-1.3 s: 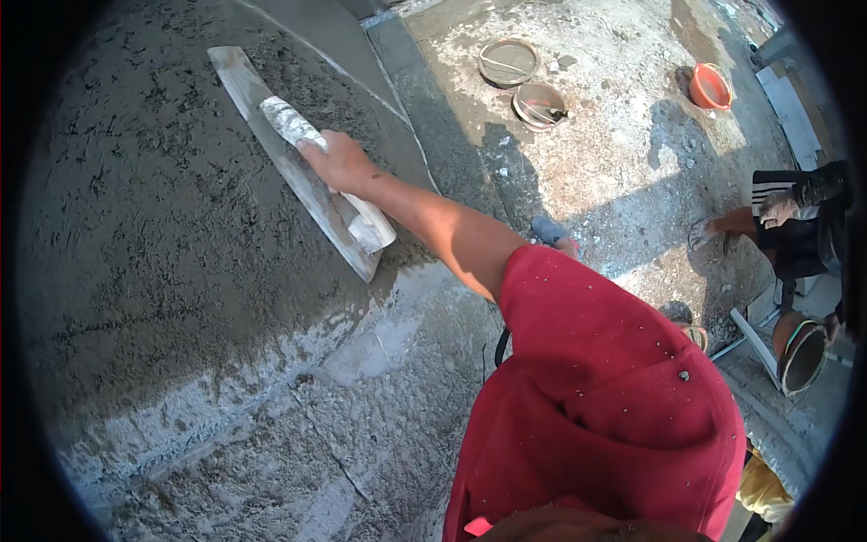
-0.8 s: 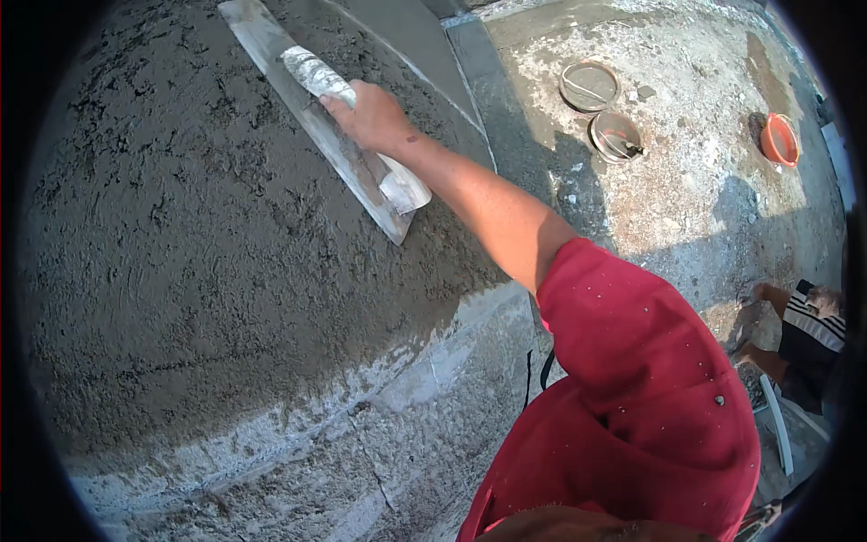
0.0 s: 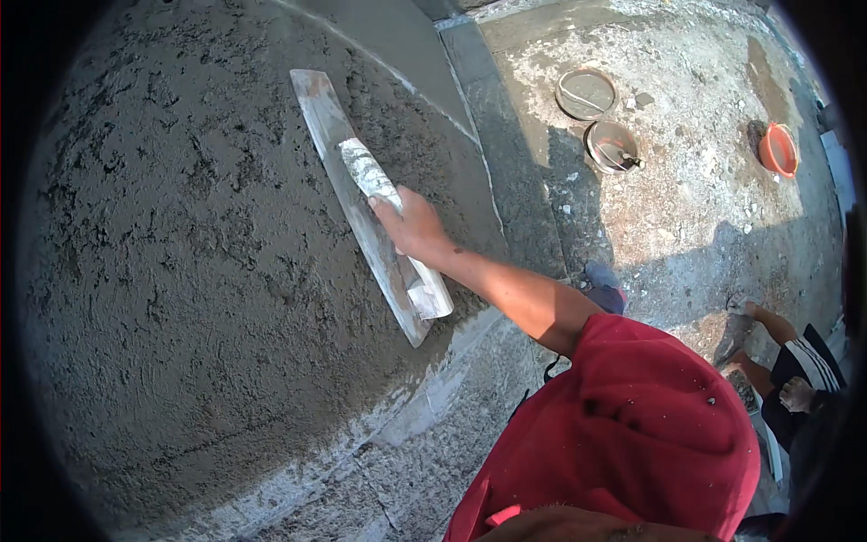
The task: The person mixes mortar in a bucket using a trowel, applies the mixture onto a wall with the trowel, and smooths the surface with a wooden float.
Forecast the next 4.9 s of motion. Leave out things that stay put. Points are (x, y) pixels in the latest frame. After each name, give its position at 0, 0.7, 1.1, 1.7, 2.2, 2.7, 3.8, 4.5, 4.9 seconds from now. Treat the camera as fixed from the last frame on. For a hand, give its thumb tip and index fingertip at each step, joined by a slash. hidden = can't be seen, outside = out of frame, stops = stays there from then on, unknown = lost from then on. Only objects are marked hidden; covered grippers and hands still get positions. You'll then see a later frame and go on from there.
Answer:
long wooden float with whitish handle: (368, 213) (302, 242) (380, 345) (452, 212) (108, 138) hidden hidden (119, 355) (250, 167)
right hand: (368, 193)/(384, 202) (315, 253)/(344, 243) (436, 347)/(442, 319) (453, 187)/(454, 206) (106, 115)/(153, 82) (36, 258)/(61, 195) (87, 117)/(113, 60) (174, 306)/(178, 238) (179, 117)/(208, 107)

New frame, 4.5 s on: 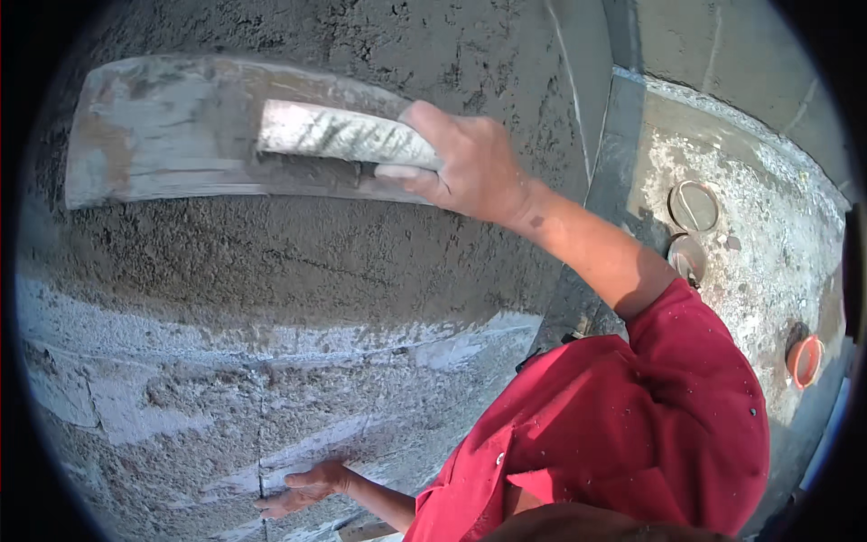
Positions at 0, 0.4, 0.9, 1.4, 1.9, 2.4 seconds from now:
long wooden float with whitish handle: (295, 138) (486, 104) (381, 187) (386, 311) (693, 392) (713, 413)
left hand: (283, 480)/(252, 499) (279, 479)/(249, 503) (283, 475)/(251, 497) (276, 457)/(245, 479) (440, 430)/(403, 420) (537, 446)/(534, 450)
right hand: (401, 148)/(427, 108) (471, 31)/(481, 38) (411, 222)/(432, 189) (440, 338)/(455, 307) (688, 398)/(701, 388) (714, 405)/(723, 405)

